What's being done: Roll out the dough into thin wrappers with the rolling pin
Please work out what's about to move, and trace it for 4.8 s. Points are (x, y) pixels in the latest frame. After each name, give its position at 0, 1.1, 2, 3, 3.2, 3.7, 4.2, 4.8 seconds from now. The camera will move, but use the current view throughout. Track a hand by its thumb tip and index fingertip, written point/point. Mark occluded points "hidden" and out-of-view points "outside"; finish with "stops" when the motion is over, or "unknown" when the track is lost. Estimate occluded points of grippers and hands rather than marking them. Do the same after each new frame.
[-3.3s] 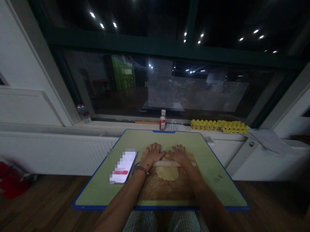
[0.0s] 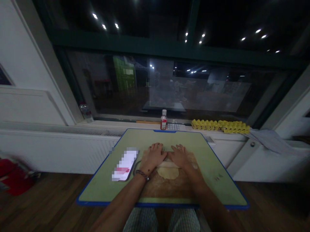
wooden rolling pin: (170, 165) (170, 161) (170, 165) (170, 169) (170, 172) (170, 167) (171, 174) (171, 164)
left hand: (165, 152)/(163, 146) (164, 147)/(163, 147) (165, 155)/(165, 154) (166, 159)/(168, 152) (168, 166)/(170, 158) (166, 158)/(167, 149) (168, 165)/(171, 155) (165, 151)/(164, 146)

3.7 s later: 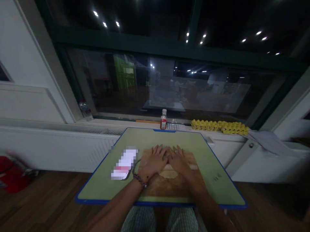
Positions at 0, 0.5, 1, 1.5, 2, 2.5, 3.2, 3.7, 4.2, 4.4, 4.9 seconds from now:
wooden rolling pin: (170, 167) (170, 174) (170, 164) (170, 161) (169, 160) (169, 161) (170, 163) (170, 163) (170, 166) (170, 167) (169, 163)
left hand: (166, 157)/(167, 149) (168, 164)/(171, 155) (164, 150)/(164, 146) (161, 147)/(160, 145) (161, 146)/(159, 143) (161, 148)/(160, 145) (161, 149)/(160, 145) (162, 150)/(161, 146) (163, 153)/(162, 148) (163, 153)/(162, 148) (161, 150)/(160, 146)
right hand: (170, 157)/(168, 150) (172, 164)/(168, 158) (168, 154)/(166, 152) (170, 147)/(170, 145) (171, 142)/(171, 141) (170, 146)/(171, 142) (170, 149)/(172, 143) (170, 150)/(172, 144) (169, 152)/(172, 146) (169, 153)/(172, 147) (167, 150)/(170, 144)

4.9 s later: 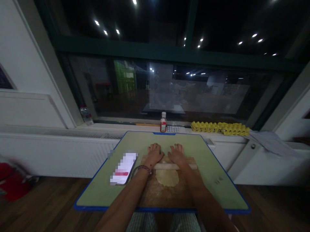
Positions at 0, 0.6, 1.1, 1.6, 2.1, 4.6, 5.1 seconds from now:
right hand: (168, 153)/(170, 147) (169, 158)/(171, 152) (169, 157)/(171, 150) (168, 156)/(170, 150) (168, 156)/(170, 151) (168, 158)/(168, 156) (169, 157)/(170, 153)

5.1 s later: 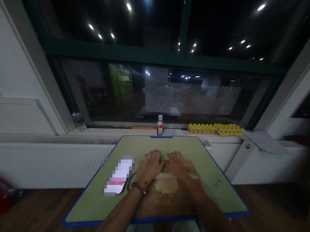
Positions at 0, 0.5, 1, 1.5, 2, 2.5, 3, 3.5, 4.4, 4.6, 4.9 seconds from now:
wooden rolling pin: (168, 176) (168, 179) (168, 186) (167, 196) (168, 197) (167, 182) (166, 182) (166, 182) (168, 195) stops
flattened dough wrapper: (166, 183) (167, 184) (166, 181) (165, 178) (167, 180) (165, 170) (164, 170) (162, 169) (162, 177) stops
left hand: (161, 160)/(161, 153) (162, 164)/(162, 157) (163, 171)/(163, 164) (160, 200)/(164, 184) (161, 210)/(161, 190) (163, 192)/(161, 174) (162, 192)/(161, 176) (162, 191)/(161, 177) (161, 202)/(161, 188) stops
right hand: (167, 160)/(168, 156) (167, 164)/(166, 156) (169, 170)/(167, 160) (171, 199)/(168, 184) (179, 205)/(179, 188) (174, 186)/(174, 172) (172, 181)/(171, 171) (163, 162)/(162, 156) (161, 177)/(160, 165) (162, 178)/(163, 164) (162, 179)/(164, 165)

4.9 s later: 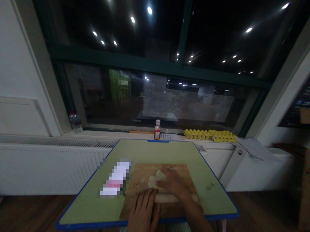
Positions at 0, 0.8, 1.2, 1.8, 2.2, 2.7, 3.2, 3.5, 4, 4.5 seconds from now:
flattened dough wrapper: (157, 180) (162, 174) (158, 178) (157, 182) stops
right hand: (158, 183)/(160, 170) (162, 173)/(163, 172) (160, 180)/(162, 178) (163, 181)/(164, 184) (163, 184)/(163, 188) (170, 182)/(161, 185) (169, 185)/(162, 185) (171, 187)/(163, 185) (177, 187)/(167, 184) (177, 187)/(168, 186)

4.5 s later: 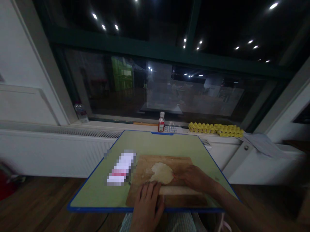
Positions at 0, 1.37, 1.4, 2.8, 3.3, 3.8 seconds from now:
wooden rolling pin: (168, 190) (164, 174) (164, 174) (164, 176) (164, 173) (165, 170)
left hand: (160, 196)/(162, 184) (156, 178)/(156, 174) (156, 178)/(157, 174) (152, 174)/(154, 165) (153, 167)/(155, 161) (153, 162)/(153, 156)
right hand: (181, 179)/(172, 177) (175, 166)/(171, 162) (175, 163)/(171, 160) (170, 165)/(167, 158) (168, 161)/(167, 153) (167, 154)/(170, 148)

